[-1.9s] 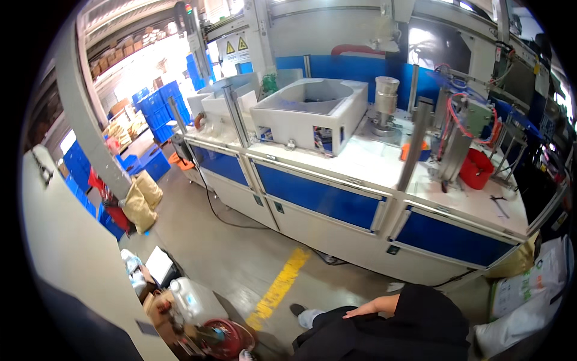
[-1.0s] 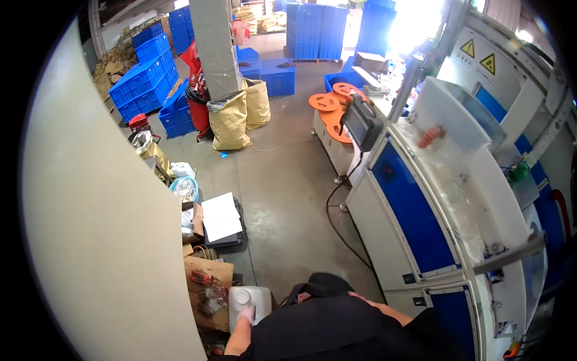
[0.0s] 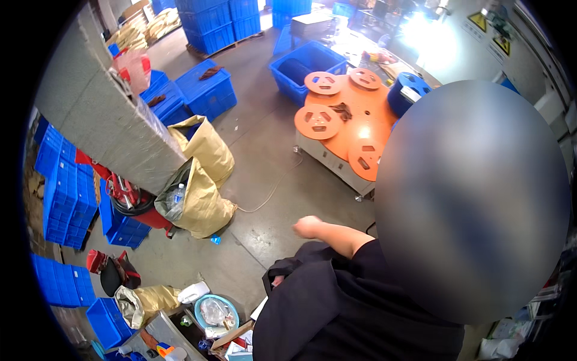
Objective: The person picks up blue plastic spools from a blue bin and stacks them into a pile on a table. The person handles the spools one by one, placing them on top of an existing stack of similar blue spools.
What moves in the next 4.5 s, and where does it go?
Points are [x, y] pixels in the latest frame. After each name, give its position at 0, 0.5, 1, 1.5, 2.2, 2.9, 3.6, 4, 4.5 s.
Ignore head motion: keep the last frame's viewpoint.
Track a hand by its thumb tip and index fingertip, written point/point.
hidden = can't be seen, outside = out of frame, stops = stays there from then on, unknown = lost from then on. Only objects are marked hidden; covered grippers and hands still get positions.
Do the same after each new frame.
stack of blue plastic spools: [408, 92] [408, 92] [408, 92] [408, 92] [408, 92] [408, 92] [415, 109] [414, 116] [400, 99]
left hand: [250, 304]/[251, 302] [199, 269]/[202, 272] [199, 206]/[201, 207] [226, 116]/[227, 119] [266, 81]/[266, 84] [295, 65]/[297, 68] [296, 70]/[295, 73] [302, 67]/[301, 71] [296, 72]/[296, 75]
right hand: [300, 229]/[302, 227] [273, 189]/[276, 186] [262, 166]/[265, 164] [284, 157]/[287, 161] [317, 93]/[320, 97] [390, 104]/[406, 102] [392, 113]/[397, 119] [389, 116]/[393, 119] [374, 88]/[377, 94]

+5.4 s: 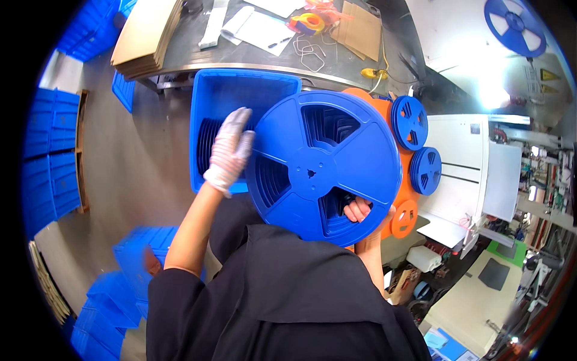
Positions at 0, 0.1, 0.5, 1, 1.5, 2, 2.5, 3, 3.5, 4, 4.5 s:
stack of blue plastic spools: [323, 169] [322, 169] [336, 170] [336, 170] [347, 175] [350, 190] [364, 201] [367, 202] [363, 196] [355, 194] [339, 206]
blue plastic spool: hidden hidden hidden hidden [323, 167] [253, 137] [256, 139] [274, 137] [275, 152] hidden hidden
left hand: [250, 133]/[248, 112] [290, 154]/[284, 125] [281, 152]/[275, 133] [300, 183]/[294, 157] [304, 181]/[302, 157] [237, 154]/[264, 151] [254, 146]/[267, 148] [273, 139]/[277, 147] [258, 158]/[257, 162] [250, 171]/[249, 170] [258, 152]/[257, 151]
right hand: [392, 202]/[370, 202] [393, 203]/[371, 202] [398, 207]/[380, 205] [394, 202]/[371, 196] [374, 198]/[362, 185] [392, 216]/[377, 202] [401, 232]/[388, 220] [402, 235]/[388, 225] [397, 225]/[383, 214] [390, 226]/[376, 213] [380, 245]/[366, 234]

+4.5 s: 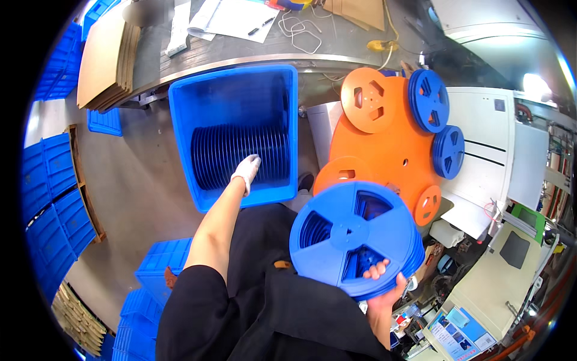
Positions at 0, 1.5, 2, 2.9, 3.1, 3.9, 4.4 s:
stack of blue plastic spools: [355, 238] [339, 245] [344, 247] [367, 255] [372, 262] [380, 272] [358, 255]
blue plastic spool: hidden [283, 109] [280, 115] [311, 138] [311, 138] hidden hidden
blue plastic spool: hidden hidden hidden hidden hidden [351, 227] [272, 173]
left hand: [258, 159]/[257, 156] [279, 121]/[278, 121] [276, 135]/[274, 130] [360, 272]/[374, 246] [367, 271]/[382, 251] [289, 242]/[302, 237] [221, 224]/[233, 206]
right hand: [402, 275]/[387, 262] [372, 287]/[355, 279] [374, 295]/[358, 281] [405, 296]/[392, 288] [407, 300]/[393, 292] [409, 288]/[399, 275] [393, 281]/[381, 266]

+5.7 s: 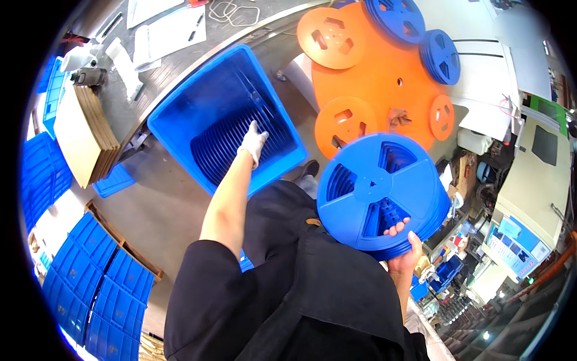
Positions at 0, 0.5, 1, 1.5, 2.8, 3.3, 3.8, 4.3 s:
stack of blue plastic spools: [381, 194] [382, 192] [380, 198] [385, 198] [375, 207] [374, 208] [386, 206] [371, 193]
blue plastic spool: hidden hidden [376, 201] [322, 145] [240, 107] hidden hidden hidden
blue plastic spool: hidden hidden hidden hidden hidden [366, 219] [341, 198] [248, 150]
left hand: [264, 135]/[255, 122] [311, 216]/[325, 207] [305, 211]/[312, 203] [287, 211]/[299, 198] [366, 211]/[376, 185] [294, 226]/[312, 215] [281, 223]/[295, 213] [232, 211]/[237, 192]
right hand: [412, 234]/[406, 219] [435, 236]/[424, 222] [433, 229]/[419, 215] [432, 219]/[413, 205] [406, 244]/[402, 223] [409, 241]/[403, 221] [411, 225]/[401, 210] [410, 215]/[402, 202]

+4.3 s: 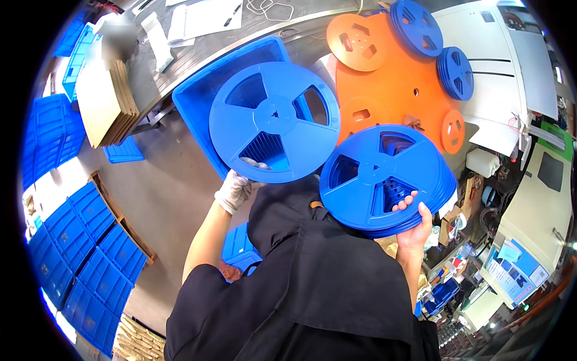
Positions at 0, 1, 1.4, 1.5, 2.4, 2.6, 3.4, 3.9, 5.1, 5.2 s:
blue plastic spool: [275, 121] [288, 121] [286, 118] [283, 119] [261, 93] [270, 88] [277, 77] hidden hidden hidden
left hand: [248, 179]/[255, 164] [304, 192]/[308, 187] [302, 186]/[305, 181] [301, 186]/[304, 177] [262, 107]/[261, 104] [271, 104]/[270, 100] [331, 147]/[328, 121] [336, 176]/[342, 156] [268, 174]/[272, 159] [267, 174]/[271, 159]
right hand: [422, 204]/[415, 192] [423, 203]/[415, 190] [423, 203]/[415, 191] [423, 203]/[415, 191] [419, 209]/[412, 197] [418, 215]/[412, 203] [437, 231]/[428, 217] [430, 229]/[421, 214] [424, 205]/[414, 193] [424, 204]/[414, 192]

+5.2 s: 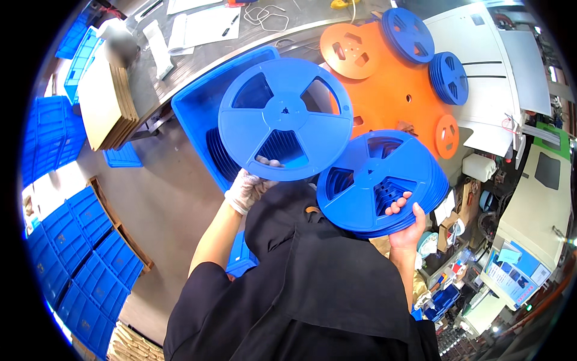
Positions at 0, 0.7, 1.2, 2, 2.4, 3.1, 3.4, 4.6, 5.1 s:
stack of blue plastic spools: [380, 182] [384, 185] [391, 180] [391, 188] [390, 192] [388, 188] [384, 184] [385, 184] [389, 170]
blue plastic spool: [286, 117] [254, 97] [260, 82] hidden hidden hidden hidden hidden hidden
blue plastic spool: hidden hidden hidden hidden [386, 186] [302, 118] [293, 120] [260, 104] [266, 86]
left hand: [261, 176]/[264, 162] [260, 123]/[259, 116] [288, 154]/[293, 136] [323, 206]/[339, 192] [317, 201]/[332, 195] [262, 176]/[268, 156] [256, 177]/[260, 159] [264, 127]/[257, 118] [314, 143]/[309, 121]
right hand: [416, 203]/[406, 192] [418, 212]/[410, 201] [437, 220]/[428, 212] [433, 228]/[423, 220] [433, 213]/[420, 199] [418, 208]/[408, 196] [417, 204]/[406, 193] [415, 208]/[406, 198] [442, 219]/[427, 220]

